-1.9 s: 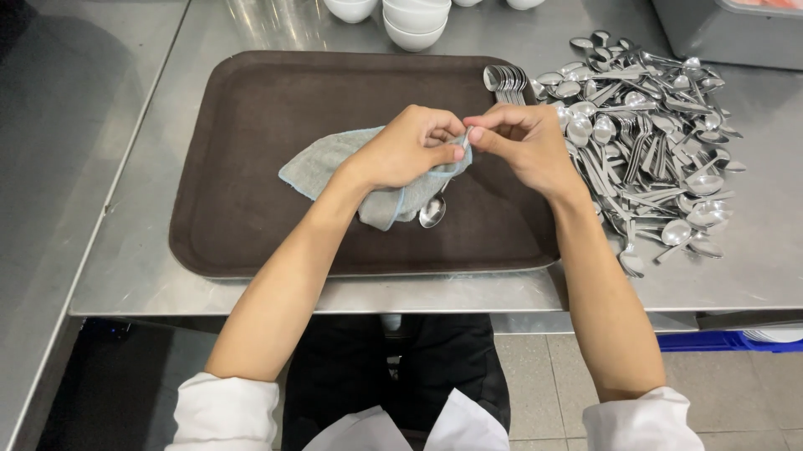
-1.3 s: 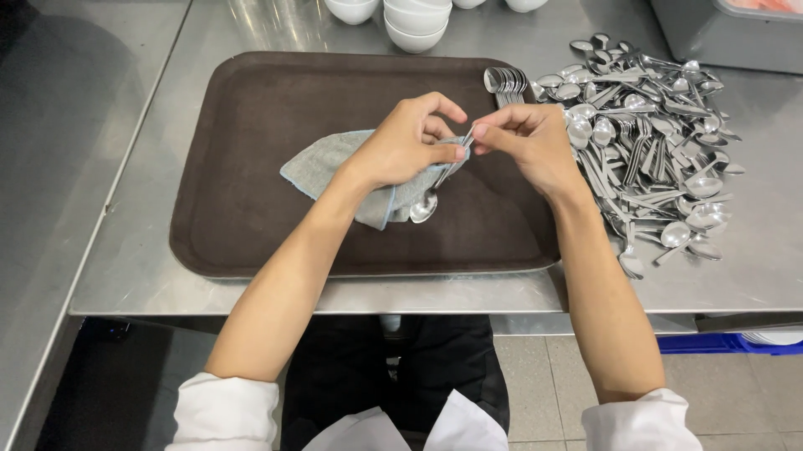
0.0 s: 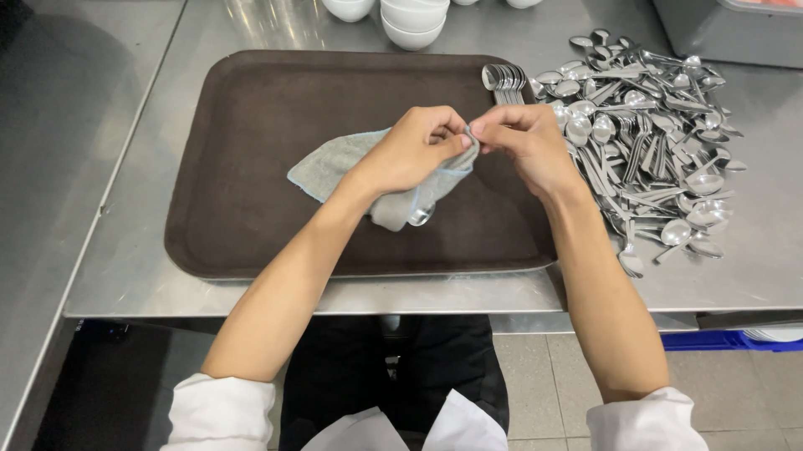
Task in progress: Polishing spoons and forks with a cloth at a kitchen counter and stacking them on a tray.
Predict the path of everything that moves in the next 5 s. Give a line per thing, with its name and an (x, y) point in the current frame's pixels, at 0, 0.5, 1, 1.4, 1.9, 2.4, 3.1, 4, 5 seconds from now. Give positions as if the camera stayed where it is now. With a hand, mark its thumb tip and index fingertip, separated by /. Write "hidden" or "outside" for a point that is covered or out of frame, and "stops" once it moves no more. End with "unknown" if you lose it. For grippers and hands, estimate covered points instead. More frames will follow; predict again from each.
grey cloth with blue trim: (379, 178) (376, 177) (380, 150) (386, 149) (386, 162) (388, 165) (388, 166) (384, 166) (383, 157)
small steel spoon: (448, 173) (488, 130) (443, 115) (455, 113) (465, 107) (464, 106) (465, 106) (452, 126) (454, 118)
left hand: (467, 141)/(471, 141) (458, 161)/(458, 158) (413, 65)/(412, 80) (419, 80)/(416, 79) (436, 103)/(436, 105) (446, 116)/(446, 99) (436, 104)/(423, 125) (438, 119)/(423, 115) (407, 79)/(398, 91)
right hand: (473, 129)/(472, 125) (532, 81)/(528, 92) (470, 146)/(456, 136) (482, 128)/(470, 125) (503, 104)/(491, 102) (508, 100)/(501, 92) (510, 100)/(505, 90) (477, 136)/(471, 131) (483, 144)/(476, 144)

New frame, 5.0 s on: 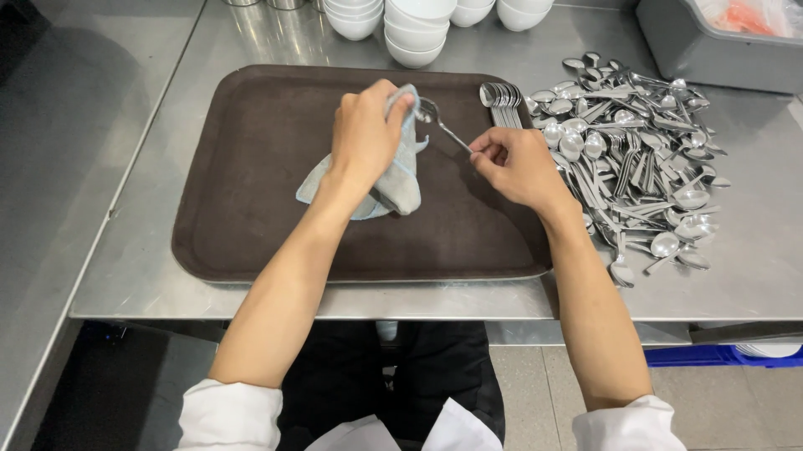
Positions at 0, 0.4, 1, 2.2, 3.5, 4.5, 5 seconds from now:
small steel spoon: (450, 133) (490, 125) (487, 126) (469, 131) (493, 114) stops
left hand: (406, 96)/(397, 107) (410, 116)/(403, 119) (414, 121)/(406, 121) (424, 140)/(417, 137) (423, 142)/(415, 138) (421, 133)/(414, 144) (418, 119)/(390, 147)
right hand: (478, 158)/(471, 158) (501, 151)/(494, 137) (498, 149)/(490, 140) (491, 155)/(493, 153) (500, 143)/(490, 121) (568, 172)/(589, 163) (595, 127)/(591, 129)

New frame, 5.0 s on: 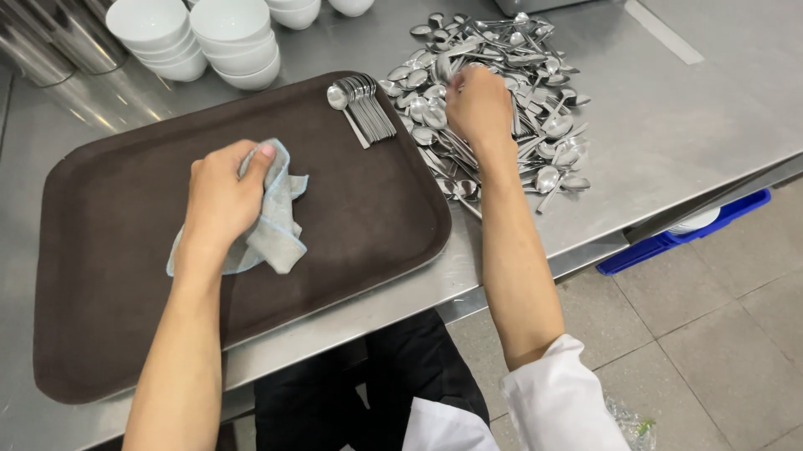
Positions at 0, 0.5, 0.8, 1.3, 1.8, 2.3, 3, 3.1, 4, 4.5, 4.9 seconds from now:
small steel spoon: hidden (327, 152) (330, 148) (321, 154) (316, 156) (313, 151) stops
left hand: (266, 146)/(249, 184) (258, 124)/(279, 121) (314, 162)/(303, 140) (308, 167)/(309, 147) (302, 161)/(306, 148) (301, 156)/(304, 147) (294, 147)/(294, 138) (281, 141)/(279, 144) (292, 152)/(297, 135) (291, 150)/(293, 152) (290, 147)/(292, 149)
right hand: (454, 89)/(453, 92) (321, 156)/(317, 150) (326, 152)/(324, 146) (319, 155)/(319, 149) (323, 155)/(316, 156) (322, 147)/(319, 149) (322, 142)/(318, 142) (323, 140)/(317, 140) (323, 143)/(320, 143) (319, 146)/(317, 145) (320, 143)/(320, 138)

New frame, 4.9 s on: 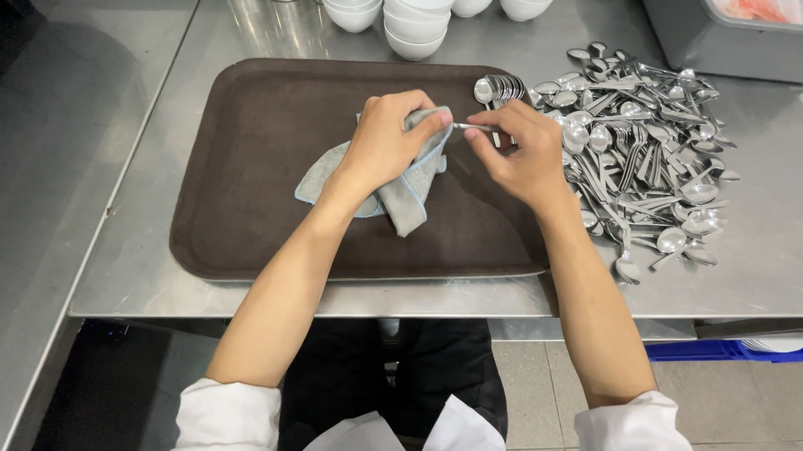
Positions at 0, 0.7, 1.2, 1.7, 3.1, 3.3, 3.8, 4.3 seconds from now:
grey cloth with blue trim: (386, 177) (386, 179) (388, 160) (385, 183) (396, 179) (396, 162) (393, 170) (393, 178)
small steel spoon: (462, 125) (461, 135) (453, 97) (468, 126) (473, 115) (454, 96) (468, 115) (454, 135)
left hand: (442, 120)/(440, 122) (463, 145)/(462, 147) (420, 81)/(421, 75) (445, 148)/(429, 164) (449, 132)/(452, 127) (419, 79)/(421, 74) (447, 118)/(446, 118) (461, 143)/(467, 141)
right hand: (469, 125)/(471, 121) (470, 128)/(470, 116) (496, 107)/(495, 97) (510, 97)/(513, 84) (520, 89)/(518, 96) (502, 104)/(499, 109) (514, 98)/(511, 100) (468, 128)/(471, 127)

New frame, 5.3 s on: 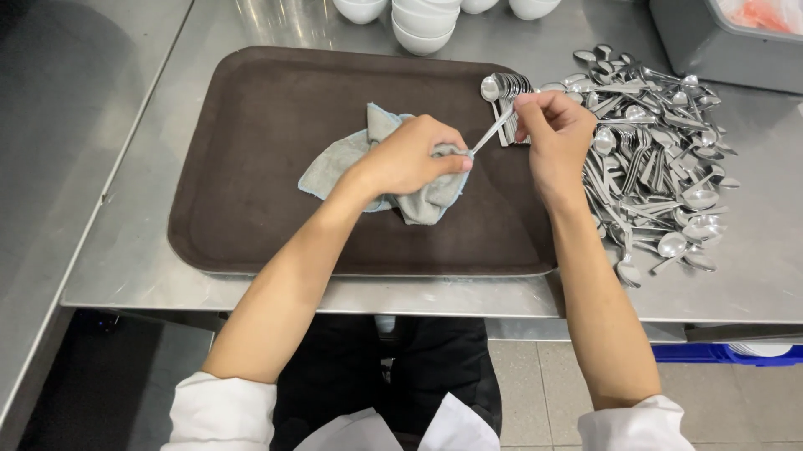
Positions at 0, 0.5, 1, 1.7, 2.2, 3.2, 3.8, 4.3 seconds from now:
grey cloth with blue trim: (386, 172) (396, 157) (396, 166) (405, 177) (400, 177) (393, 165) (400, 161) (389, 168)
small steel spoon: (484, 139) (448, 122) (478, 105) (456, 138) (495, 131) (461, 78) (451, 73) (486, 104)
left hand: (471, 161)/(465, 170) (420, 69)/(419, 75) (435, 103)/(447, 101) (468, 141)/(474, 145) (464, 159)/(468, 157) (463, 121)/(461, 130) (462, 111)/(458, 122) (478, 155)/(468, 152)
right hand: (519, 97)/(518, 118) (475, 141)/(476, 147) (530, 99)/(524, 106) (473, 129)/(476, 130) (543, 91)/(538, 101) (461, 146)/(465, 151) (466, 137)/(470, 140) (472, 123)/(473, 121)

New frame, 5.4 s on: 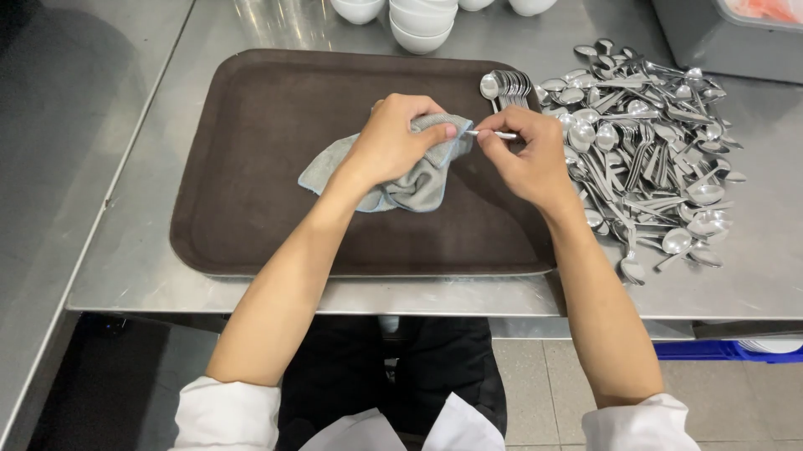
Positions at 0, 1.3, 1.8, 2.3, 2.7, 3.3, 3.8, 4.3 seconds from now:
grey cloth with blue trim: (393, 169) (392, 174) (388, 163) (386, 162) (368, 164) stops
small steel spoon: (474, 133) (474, 135) (454, 127) (475, 117) (498, 107) (498, 107) (496, 110) (503, 108)
left hand: (452, 128)/(451, 120) (447, 130)/(457, 126) (430, 99)/(427, 106) (403, 103)/(399, 101) (470, 143)/(465, 137) (497, 111)/(486, 118) (502, 115)/(487, 115) (505, 114)/(497, 108)
right hand: (478, 132)/(475, 134) (483, 134)/(478, 136) (487, 146)/(474, 137) (521, 126)/(512, 126) (527, 128)/(520, 121) (497, 141)/(495, 126) (524, 133)/(524, 121) (525, 134)/(536, 123)

